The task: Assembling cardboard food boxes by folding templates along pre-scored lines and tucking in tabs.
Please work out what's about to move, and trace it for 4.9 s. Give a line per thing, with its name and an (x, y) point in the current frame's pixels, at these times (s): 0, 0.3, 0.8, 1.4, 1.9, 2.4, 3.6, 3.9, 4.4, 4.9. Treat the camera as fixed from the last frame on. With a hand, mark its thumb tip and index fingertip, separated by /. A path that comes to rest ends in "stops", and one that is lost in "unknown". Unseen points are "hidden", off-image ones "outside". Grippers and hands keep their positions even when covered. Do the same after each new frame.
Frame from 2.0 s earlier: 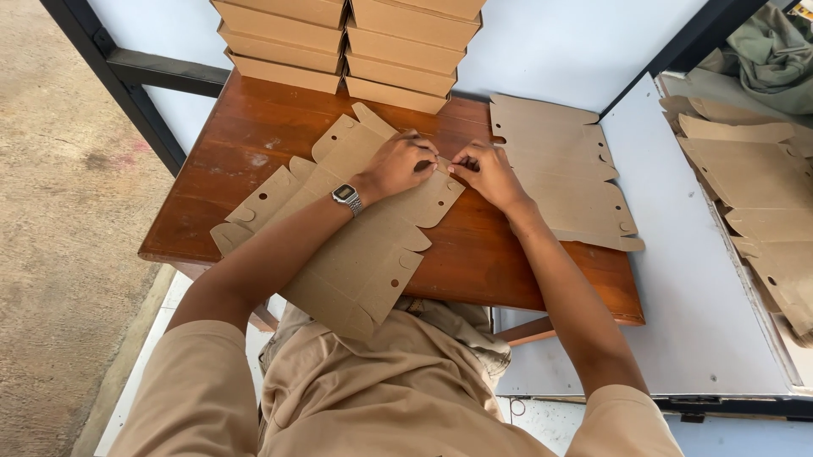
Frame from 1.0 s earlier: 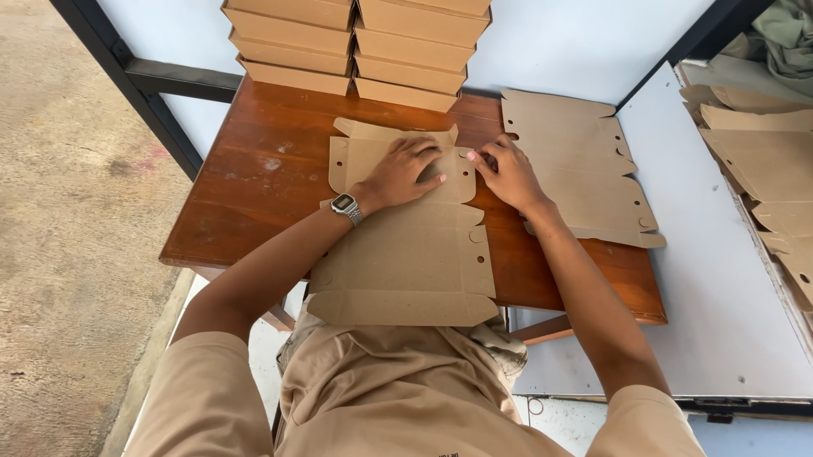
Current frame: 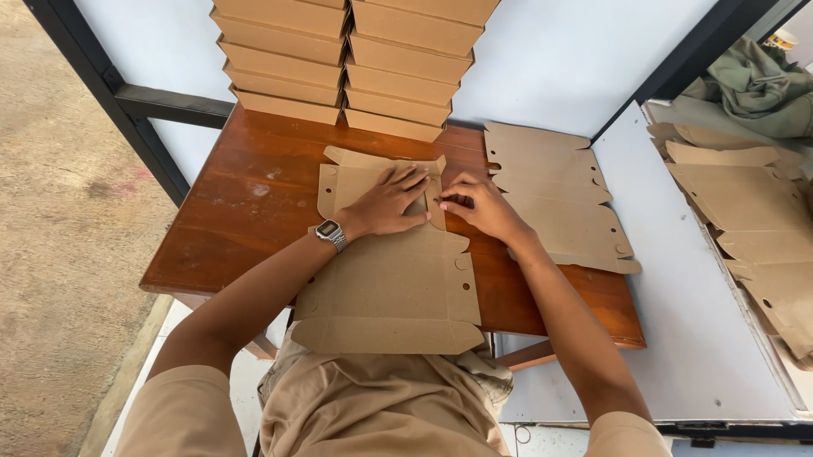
left hand: (434, 217)/(430, 181) (433, 212)/(430, 180) (435, 213)/(431, 181) (434, 214)/(430, 182) (434, 214)/(431, 181) (433, 214)/(430, 180) (422, 207)/(396, 160) stops
right hand: (443, 204)/(441, 195) (444, 190)/(443, 189) (443, 174)/(446, 173) (442, 180)/(442, 179) (446, 210)/(449, 211) (449, 225)/(455, 225) (451, 210)/(458, 214) (448, 208)/(444, 205) (435, 222)/(424, 221) (436, 212)/(434, 212)

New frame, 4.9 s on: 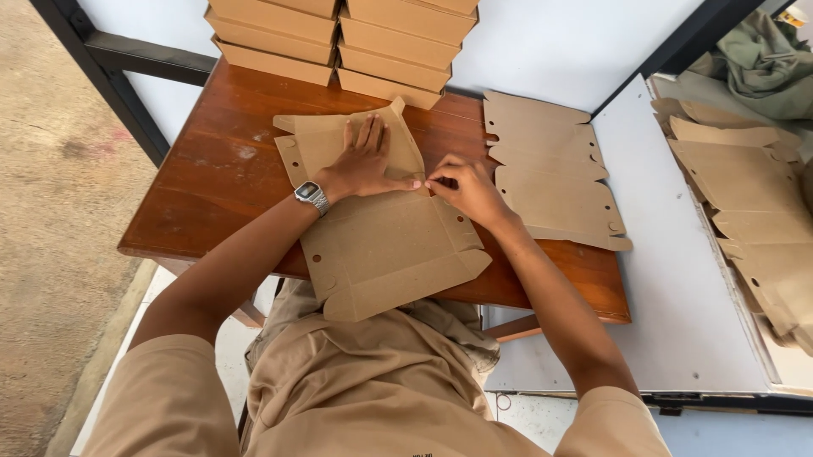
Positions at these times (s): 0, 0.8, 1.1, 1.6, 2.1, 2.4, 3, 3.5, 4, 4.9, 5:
flat brown cardboard box template: (373, 206) (374, 206) (374, 205) (365, 199) (365, 197) (361, 195) (357, 196) stops
left hand: (421, 190)/(387, 131) (423, 189)/(388, 132) (422, 188)/(387, 131) (412, 171)/(368, 122) (412, 187)/(370, 128) (410, 158)/(369, 127) (410, 205)/(371, 128) stops
right hand: (431, 181)/(429, 182) (429, 173)/(430, 172) (432, 190)/(430, 181) (456, 168)/(469, 183) (450, 168)/(451, 183) (430, 200)/(416, 197) (426, 196)/(425, 196) (418, 178)/(423, 177) (429, 202)/(433, 198) (472, 204)/(479, 221) (464, 211)/(478, 231)

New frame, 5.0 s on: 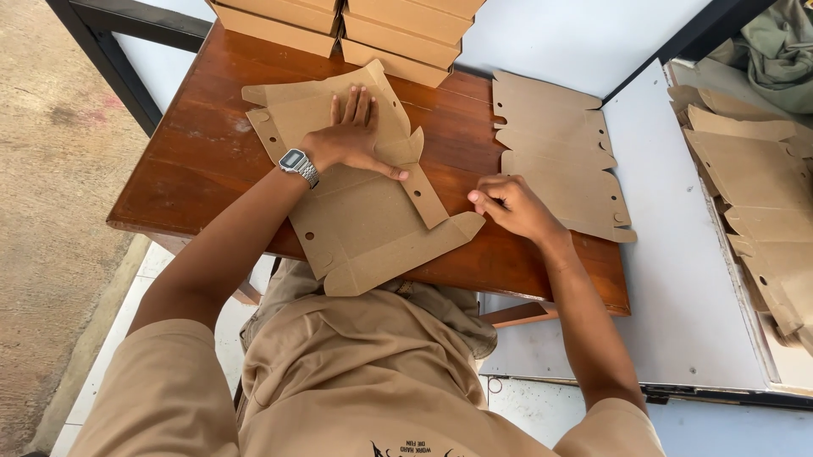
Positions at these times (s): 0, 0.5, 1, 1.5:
right hand: (467, 195)/(481, 215) (457, 239)/(449, 238) (454, 228)/(449, 224) (450, 222)/(457, 220)

